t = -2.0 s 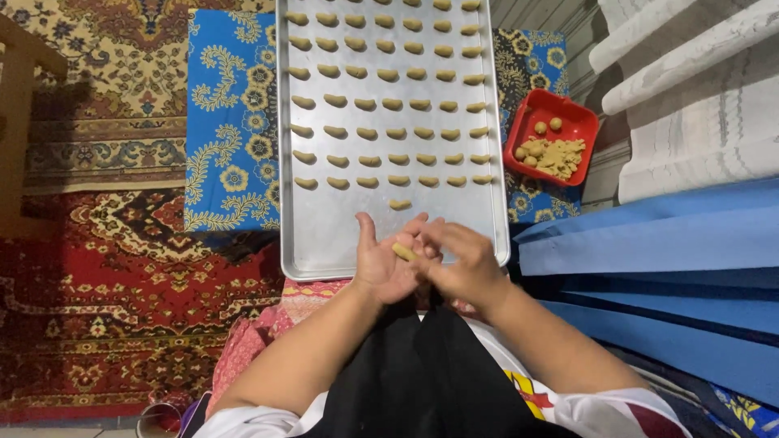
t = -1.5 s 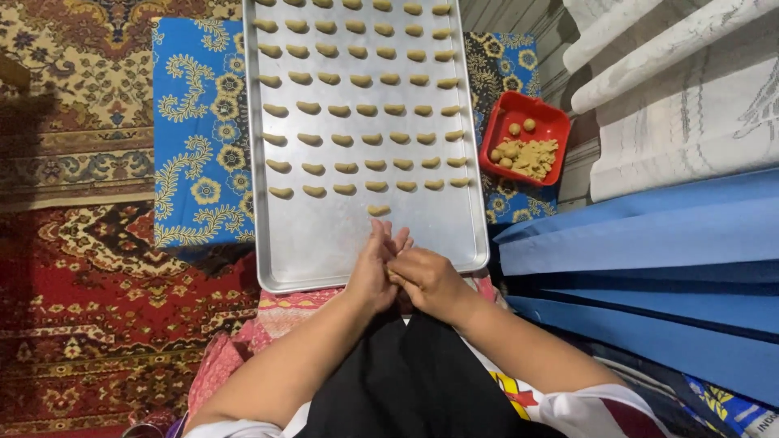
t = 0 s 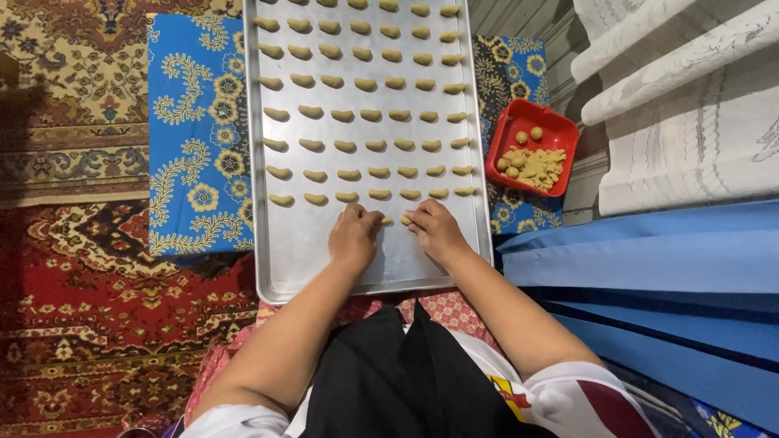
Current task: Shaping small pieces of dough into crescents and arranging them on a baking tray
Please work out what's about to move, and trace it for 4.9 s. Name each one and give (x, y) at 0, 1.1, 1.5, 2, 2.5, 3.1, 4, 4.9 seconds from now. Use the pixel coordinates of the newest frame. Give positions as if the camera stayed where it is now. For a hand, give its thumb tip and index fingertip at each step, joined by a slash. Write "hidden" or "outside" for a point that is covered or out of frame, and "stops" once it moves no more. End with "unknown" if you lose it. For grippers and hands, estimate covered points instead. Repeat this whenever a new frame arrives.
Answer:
small dough ball: hidden (513, 164) (455, 208) (443, 219) stops
small dough ball: hidden hidden hidden (510, 156) (481, 199) (465, 216) stops
small dough ball: (521, 137) (521, 137) (521, 137) (521, 137) (521, 137) (518, 138) (365, 225) (354, 225)
small dough ball: (536, 133) (536, 133) (536, 133) (536, 133) (536, 133) (464, 169) (354, 224) (314, 230)
left hand: (377, 228)/(380, 221) (388, 229)/(386, 215) (394, 228)/(391, 216) (389, 231)/(387, 218) (386, 229)/(385, 216) (384, 226)/(381, 215) (352, 251)/(346, 222) (318, 249)/(308, 219)
right hand: (408, 225)/(405, 215) (506, 169)/(514, 157) (450, 216)/(451, 207) (500, 164)/(507, 147) (480, 212)/(476, 192) (510, 142)/(526, 122) (342, 237)/(358, 222) (313, 233)/(313, 230)

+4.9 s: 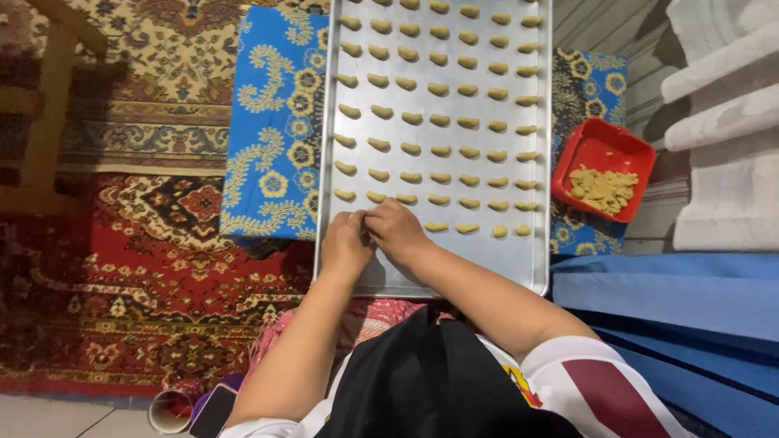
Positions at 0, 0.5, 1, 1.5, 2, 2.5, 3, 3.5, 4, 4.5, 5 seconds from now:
small dough ball: (369, 226) (370, 225) (372, 224) (373, 223) (373, 223) (373, 223) (373, 226) (373, 230) (391, 227) stops
small dough ball: hidden hidden hidden hidden hidden (443, 205) (332, 219) (343, 219) (353, 220) (364, 220) (364, 220)
left hand: (371, 245)/(365, 214) (402, 239)/(402, 216) (409, 244)/(408, 227) (382, 228)/(371, 209) (367, 223)/(359, 205) (330, 214)/(332, 198) (331, 228)/(336, 211) (338, 222)/(341, 209) (343, 207)/(345, 200) (373, 206)/(378, 192) (405, 221)/(410, 206)
right hand: (367, 229)/(367, 226) (563, 183)/(576, 186) (567, 194)/(582, 190) (576, 194)/(573, 192) (583, 203)/(565, 192) (446, 216)/(441, 201) (346, 230)/(339, 215) (377, 229)/(376, 217) (376, 207)/(381, 200) (411, 211)/(417, 193) (424, 217)/(428, 200)

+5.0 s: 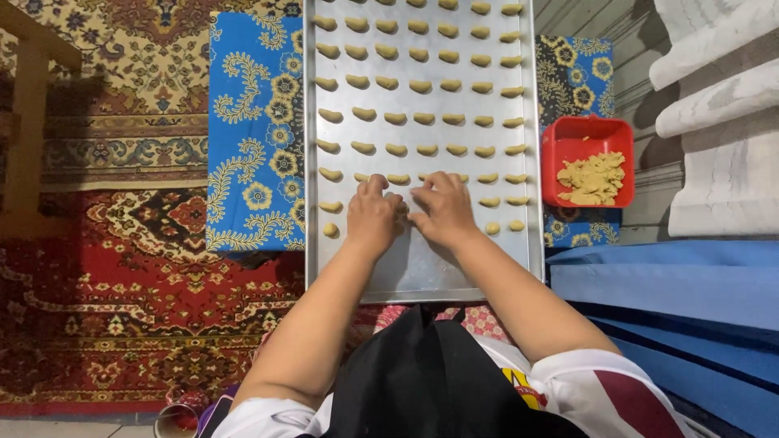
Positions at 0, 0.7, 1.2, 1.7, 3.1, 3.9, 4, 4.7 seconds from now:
dough crescent: (458, 228) (458, 228) (458, 228) (458, 228) (458, 228) (461, 249) stops
dough crescent: (426, 227) (426, 227) hidden hidden hidden (433, 246) (432, 245) (424, 250)
small dough ball: (492, 227) (492, 227) (492, 227) (492, 227) (493, 244) hidden hidden (499, 245)
left hand: (394, 223)/(397, 207) (413, 213)/(419, 202) (438, 237)/(436, 225) (455, 239)/(455, 228) (440, 251)/(444, 229) (430, 251)/(429, 245) (431, 256)/(430, 235) (396, 238)/(393, 228)
right hand: (413, 217)/(415, 200) (451, 210)/(456, 196) (479, 210)/(487, 195) (498, 212)/(504, 199) (489, 250)/(497, 248) (462, 256)/(467, 249) (456, 262)/(462, 242) (425, 258)/(429, 248)

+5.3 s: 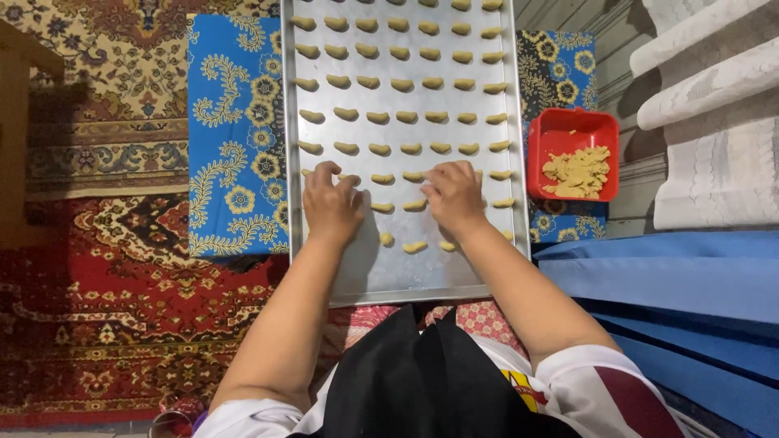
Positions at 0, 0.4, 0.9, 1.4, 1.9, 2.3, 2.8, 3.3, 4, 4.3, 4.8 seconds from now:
left hand: (355, 195)/(353, 186) (379, 216)/(376, 208) (334, 215)/(332, 195) (316, 214)/(316, 207) (377, 226)/(376, 206) (410, 220)/(408, 211) (413, 214)/(411, 209) (361, 180)/(360, 163) (342, 187)/(337, 168) (350, 188)/(348, 177) (313, 185)/(310, 164)
right hand: (425, 187)/(427, 179) (410, 212)/(412, 208) (375, 215)/(379, 199) (345, 217)/(351, 216) (442, 211)/(442, 192) (444, 215)/(446, 206) (473, 216)/(473, 205) (470, 188)/(469, 173) (409, 191)/(412, 179) (379, 188)/(382, 177) (393, 190)/(396, 166)

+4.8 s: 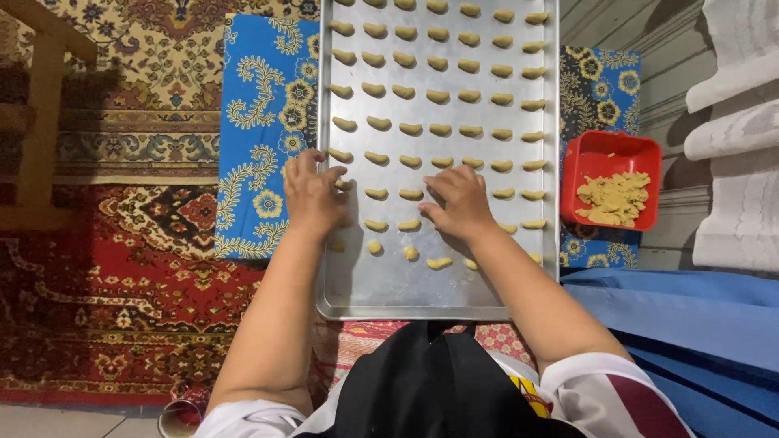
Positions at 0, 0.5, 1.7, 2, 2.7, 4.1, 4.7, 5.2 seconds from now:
small dough ball: (375, 247) (375, 247) (375, 247) (375, 247) (375, 247) (375, 247) (373, 261) (375, 264)
small dough ball: (337, 245) (337, 245) (337, 245) (337, 245) (337, 245) (336, 242) (338, 255) (341, 260)
left hand: (342, 197)/(341, 176) (343, 199)/(341, 189) (378, 211)/(380, 190) (371, 210)/(373, 189) (335, 236)/(330, 223) (333, 243)/(333, 235) (341, 269)/(336, 247) (405, 279)/(405, 256)
right hand: (422, 207)/(427, 183) (469, 204)/(469, 182) (522, 206)/(519, 187) (524, 202)/(526, 199) (474, 231)/(479, 225) (388, 273)/(394, 254) (377, 272)/(379, 256) (481, 280)/(487, 261)

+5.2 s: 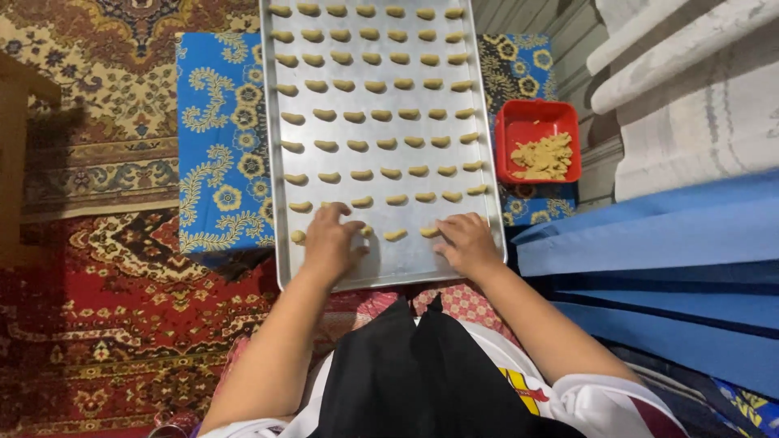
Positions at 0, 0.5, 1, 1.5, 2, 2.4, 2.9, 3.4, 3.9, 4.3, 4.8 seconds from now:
left hand: (363, 250)/(360, 228) (396, 235)/(396, 230) (384, 243)/(382, 221) (399, 238)/(400, 228) (400, 231)/(401, 228) (389, 237)/(391, 221) (378, 213)/(365, 197) (351, 212)/(400, 220) (377, 211)/(423, 216) (372, 214)/(398, 222) (358, 210)/(406, 208)
right hand: (435, 245)/(437, 226) (424, 229)/(428, 222) (467, 237)/(465, 223) (456, 208)/(457, 197) (447, 203)/(449, 193) (454, 201)/(454, 196) (456, 232)/(456, 221) (366, 246)/(358, 185) (373, 241)/(392, 184) (360, 271)/(374, 201) (368, 257)/(384, 194)

